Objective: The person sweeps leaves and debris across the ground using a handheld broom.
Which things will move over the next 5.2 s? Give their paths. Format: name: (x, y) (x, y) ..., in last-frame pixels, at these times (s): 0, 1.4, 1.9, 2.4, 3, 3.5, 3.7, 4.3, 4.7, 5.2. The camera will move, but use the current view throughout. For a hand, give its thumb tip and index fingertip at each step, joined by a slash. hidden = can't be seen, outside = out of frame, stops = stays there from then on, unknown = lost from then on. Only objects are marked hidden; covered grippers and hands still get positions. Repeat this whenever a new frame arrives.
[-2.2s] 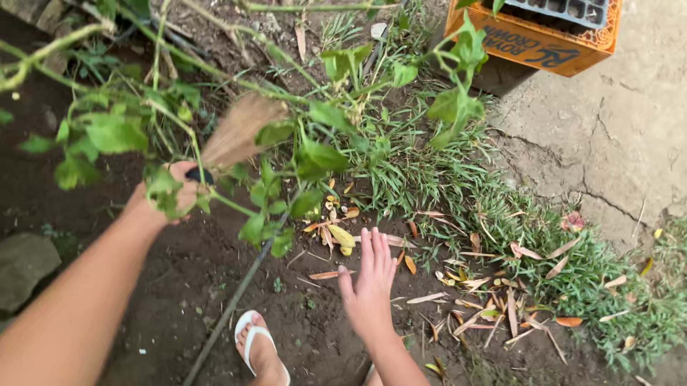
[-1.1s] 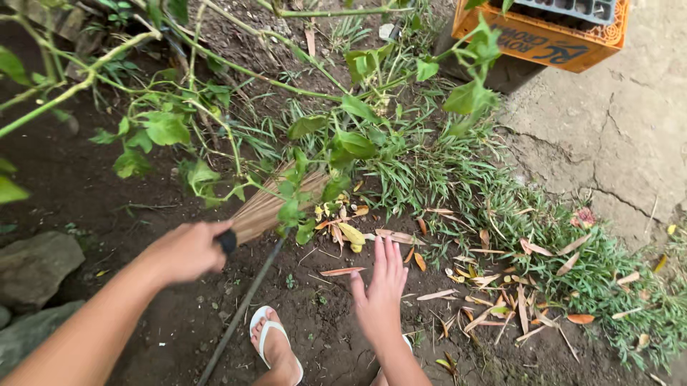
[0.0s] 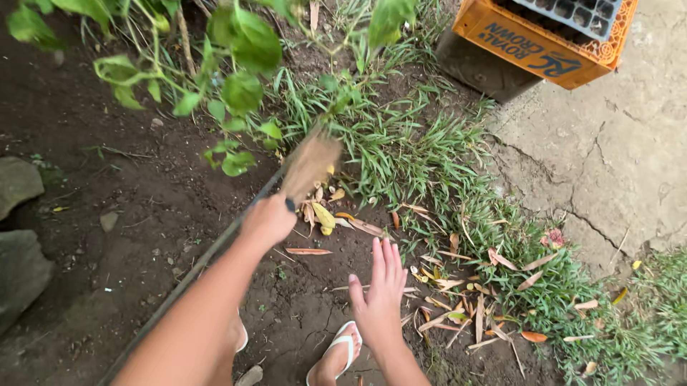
stick broom with black band: (305, 175) (324, 216) (287, 219) (262, 233) (284, 252) (341, 244) (327, 227) (347, 212) (373, 239) (448, 276)
left hand: (286, 214)/(284, 205) (295, 245)/(298, 233) (282, 260)/(276, 255) (250, 300)/(240, 270) (280, 320)/(274, 302) (322, 312)/(317, 288) (349, 276)/(338, 264) (359, 258)/(348, 250) (342, 295)/(338, 265) (398, 331)/(389, 291)
right hand: (352, 279)/(379, 241) (344, 280)/(365, 241) (339, 286)/(356, 245) (339, 288)/(355, 246) (350, 289)/(368, 250) (397, 298)/(417, 262) (405, 309)/(428, 274) (421, 316)/(449, 283) (435, 317)/(461, 289) (450, 330)/(479, 300)

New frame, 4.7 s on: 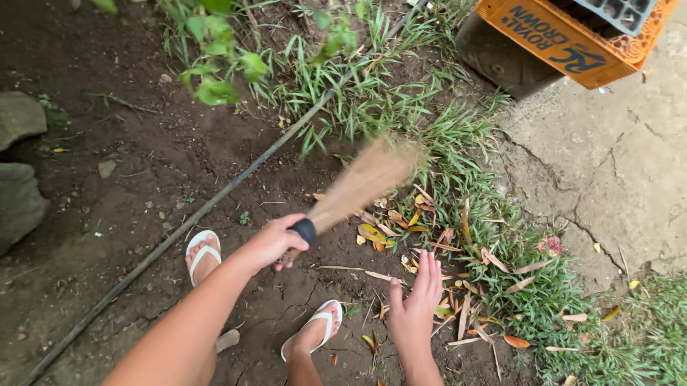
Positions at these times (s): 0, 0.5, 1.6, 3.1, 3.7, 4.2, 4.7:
stick broom with black band: (346, 197) (418, 243) (344, 221) (319, 291) (343, 302) (374, 286) (461, 295)
left hand: (304, 247)/(308, 220) (357, 290)/(356, 253) (372, 286)/(354, 268) (293, 366)/(291, 344) (369, 362)/(368, 351) outside/(372, 360) outside/(410, 368)
right hand: (396, 280)/(426, 253) (408, 293)/(443, 266) (433, 292)/(457, 269) (353, 322)/(372, 293) (400, 364)/(425, 333) (480, 359)/(498, 329) (499, 360)/(514, 331)

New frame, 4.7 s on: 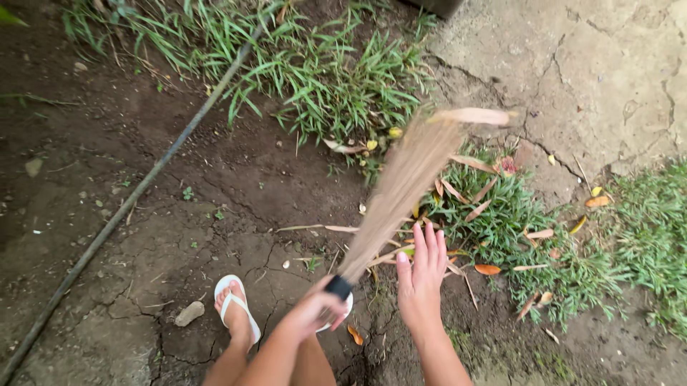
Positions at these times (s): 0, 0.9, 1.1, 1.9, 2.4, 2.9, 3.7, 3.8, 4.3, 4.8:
stick broom with black band: (386, 209) (325, 197) (393, 184) (376, 184) (367, 196) (390, 234) (258, 221) (225, 201) (316, 203) (368, 194)
left hand: (340, 309)/(347, 284) (352, 259)/(343, 251) (379, 254)/(373, 242) (344, 272)/(341, 244) (350, 283)/(344, 254) (335, 330)/(332, 292) (228, 318)/(226, 298) (233, 278)/(227, 271) (233, 273)/(245, 249) (364, 239)/(361, 240)
right hand: (401, 253)/(419, 227) (406, 255)/(423, 226) (404, 242)/(422, 216) (410, 243)/(428, 218) (407, 254)/(425, 229) (377, 272)/(397, 244) (294, 281)/(319, 253) (294, 281)/(319, 254) (322, 276)/(348, 252) (361, 285)/(390, 263)

